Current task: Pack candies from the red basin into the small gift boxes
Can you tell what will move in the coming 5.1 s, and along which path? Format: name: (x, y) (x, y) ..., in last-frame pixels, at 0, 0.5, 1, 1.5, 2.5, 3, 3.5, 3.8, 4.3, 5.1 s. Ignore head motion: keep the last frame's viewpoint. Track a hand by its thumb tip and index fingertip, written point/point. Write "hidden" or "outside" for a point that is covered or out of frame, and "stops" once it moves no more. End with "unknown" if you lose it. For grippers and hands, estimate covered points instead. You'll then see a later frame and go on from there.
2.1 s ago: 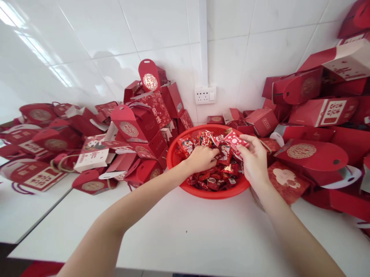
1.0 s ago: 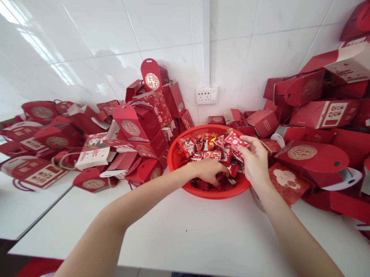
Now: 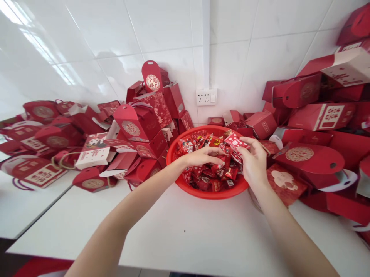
red candy packet with white dots: (236, 144) (236, 143) (235, 143) (236, 142) (238, 140) (251, 137) (247, 136) (246, 137) stops
left hand: (222, 163)/(227, 158) (219, 176)/(223, 171) (230, 185)/(232, 185) (217, 160)/(217, 158) (223, 165)/(226, 158) (232, 167)/(236, 168) (232, 181)/(235, 166) (227, 170)/(228, 166) (225, 151)/(227, 148) (223, 159)/(228, 155)
right hand: (236, 145)/(241, 139) (236, 145)/(240, 140) (236, 145)/(240, 139) (237, 144)/(241, 139) (236, 144)/(241, 138) (250, 139)/(257, 136) (248, 141)/(254, 137) (246, 141)/(253, 137) stops

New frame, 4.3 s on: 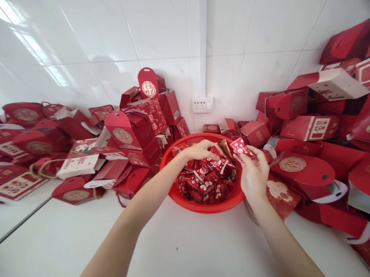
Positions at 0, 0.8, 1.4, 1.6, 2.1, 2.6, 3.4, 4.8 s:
red candy packet with black lettering: hidden hidden hidden hidden hidden hidden (209, 165) (240, 151)
left hand: (220, 160)/(222, 157) (218, 168)/(224, 164) (226, 182)/(229, 174) (224, 181)/(228, 172) (227, 170)/(227, 170) (216, 159)/(226, 154) (213, 156)/(217, 152) (214, 156)/(220, 155)

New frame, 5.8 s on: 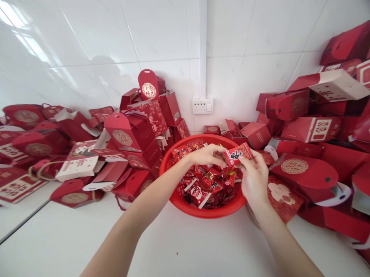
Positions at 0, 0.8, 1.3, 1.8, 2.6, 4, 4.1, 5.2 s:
left hand: (228, 169)/(234, 163) (205, 169)/(207, 167) (207, 174)/(209, 170) unknown
right hand: (240, 155)/(245, 150) (240, 155)/(246, 151) (239, 156)/(245, 151) (239, 156)/(244, 151) (239, 156)/(244, 151) (228, 159)/(234, 148) (227, 159)/(232, 150) (229, 159)/(231, 155)

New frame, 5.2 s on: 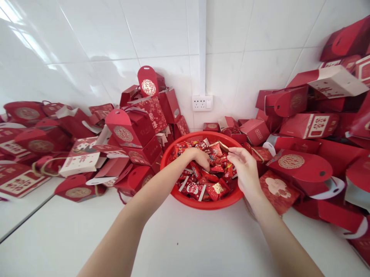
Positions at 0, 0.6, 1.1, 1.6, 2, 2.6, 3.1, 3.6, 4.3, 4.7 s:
red snack packet with cartoon and white label: hidden (210, 160) (225, 155) (230, 156) (232, 157) (232, 159) (232, 159) stops
red candy packet with yellow patch: hidden hidden hidden (184, 158) (190, 157) (210, 162) stops
left hand: (206, 173)/(204, 172) (213, 153)/(215, 147) (214, 147)/(216, 145) (188, 146)/(191, 145) (192, 158)/(194, 149) (207, 144)/(208, 140) (185, 150)/(187, 152) (191, 159)/(191, 152) (199, 158)/(201, 153) (196, 159)/(205, 150)
right hand: (227, 155)/(230, 151) (224, 155)/(228, 150) (230, 152)/(235, 148) (235, 149)/(242, 146) (237, 148)/(241, 146) (238, 148)/(244, 146) (235, 150)/(240, 147) stops

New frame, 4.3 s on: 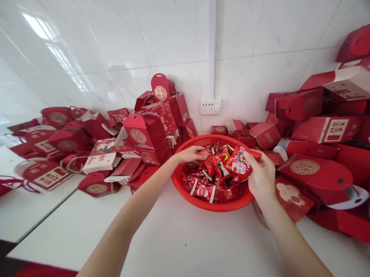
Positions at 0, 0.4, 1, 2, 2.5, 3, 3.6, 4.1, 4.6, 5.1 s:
red plastic basin of candies: (214, 173) (214, 173) (214, 173) (214, 173) (214, 173) (214, 173) (216, 173) (216, 171) (213, 164) (209, 164)
red snack packet with cartoon and white label: (240, 163) (240, 165) (239, 165) (239, 165) (240, 166) (240, 164) (227, 174) (225, 169) (222, 158) (221, 149)
left hand: (207, 160)/(209, 155) (205, 161)/(213, 153) (200, 165)/(203, 164) (205, 176)/(210, 168) (206, 174)/(209, 169) (207, 148)/(204, 144) (201, 144)/(200, 141) (197, 143)/(197, 141) (194, 143)/(195, 141) (194, 142)/(195, 140)
right hand: (244, 151)/(247, 152) (244, 151)/(247, 152) (243, 152)/(247, 152) (240, 153)/(245, 152) (241, 152)/(246, 153) (242, 152)/(246, 152) (225, 159)/(226, 160) (220, 157)/(223, 156) (221, 151)/(223, 145) (227, 144)/(229, 138)

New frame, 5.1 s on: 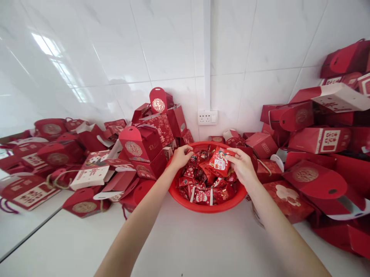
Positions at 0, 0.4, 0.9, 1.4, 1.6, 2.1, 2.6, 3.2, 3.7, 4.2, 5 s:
red snack packet with cartoon and white label: (220, 161) (231, 157) (230, 154) (232, 156) (231, 157) (230, 157) stops
left hand: (192, 153)/(193, 151) (195, 158)/(202, 152) (212, 169)/(212, 162) (204, 174)/(201, 181) (204, 173)/(211, 174) (206, 173)/(211, 172) (208, 166)/(206, 165) (202, 167)/(202, 171) (194, 177)/(205, 177) (195, 179)/(204, 175) (195, 183)/(204, 185)
right hand: (225, 156)/(228, 150) (236, 152)/(241, 149) (236, 150)/(239, 150) (238, 149)/(240, 149) (237, 149)/(239, 149) (236, 149)/(238, 149) stops

